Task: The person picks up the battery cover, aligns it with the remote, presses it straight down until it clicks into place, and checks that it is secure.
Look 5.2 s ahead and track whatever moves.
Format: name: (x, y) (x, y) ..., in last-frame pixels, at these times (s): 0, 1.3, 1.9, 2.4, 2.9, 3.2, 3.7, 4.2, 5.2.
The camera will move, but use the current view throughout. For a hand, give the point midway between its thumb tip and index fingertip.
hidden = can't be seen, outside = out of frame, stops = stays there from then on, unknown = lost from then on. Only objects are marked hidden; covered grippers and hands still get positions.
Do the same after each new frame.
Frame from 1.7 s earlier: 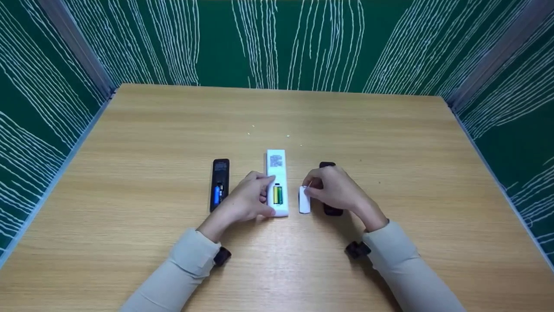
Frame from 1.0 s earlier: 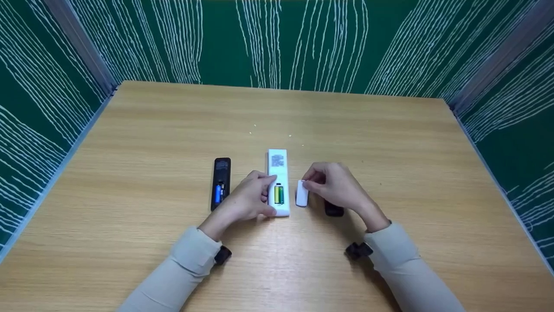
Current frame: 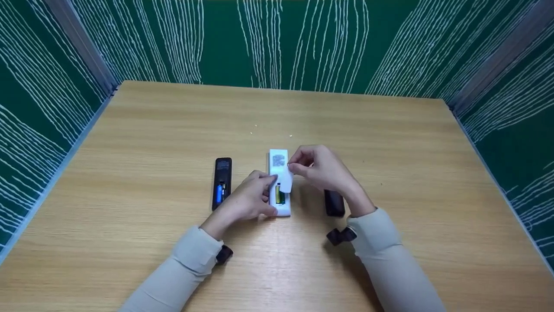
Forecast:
white battery cover: (286, 180) (282, 189) stops
right hand: (302, 166) (295, 177) (294, 179) stops

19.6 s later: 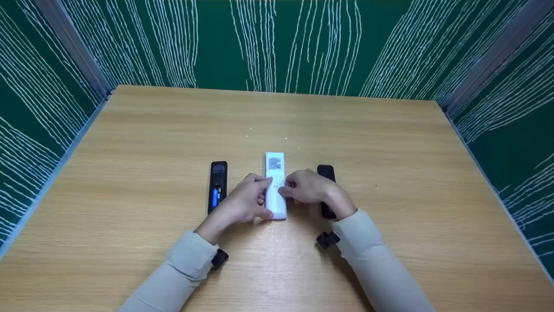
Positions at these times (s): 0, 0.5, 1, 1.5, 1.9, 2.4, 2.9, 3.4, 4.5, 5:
left hand: (283, 193) (283, 193) (281, 189) (273, 175) (265, 168) (245, 166) (229, 166) (225, 170) (223, 181) (225, 189)
right hand: (295, 193) (295, 192) (297, 186) (295, 172) (293, 167) (288, 163) (274, 163) (266, 162) (256, 171) (255, 175)

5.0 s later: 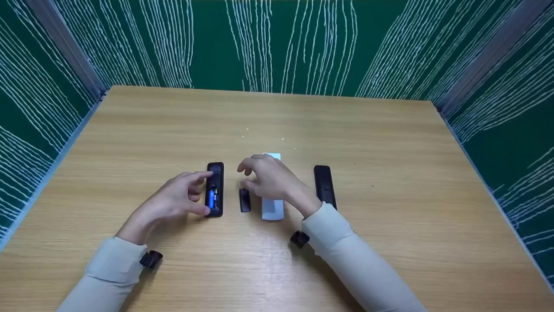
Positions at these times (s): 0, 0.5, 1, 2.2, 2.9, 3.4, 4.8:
black battery cover: (245, 200) (245, 200) (245, 200) (244, 201) (245, 199) (239, 195) (215, 192)
right hand: (251, 176) (252, 178) (253, 182) (254, 188) (254, 188) (249, 183) (228, 179)

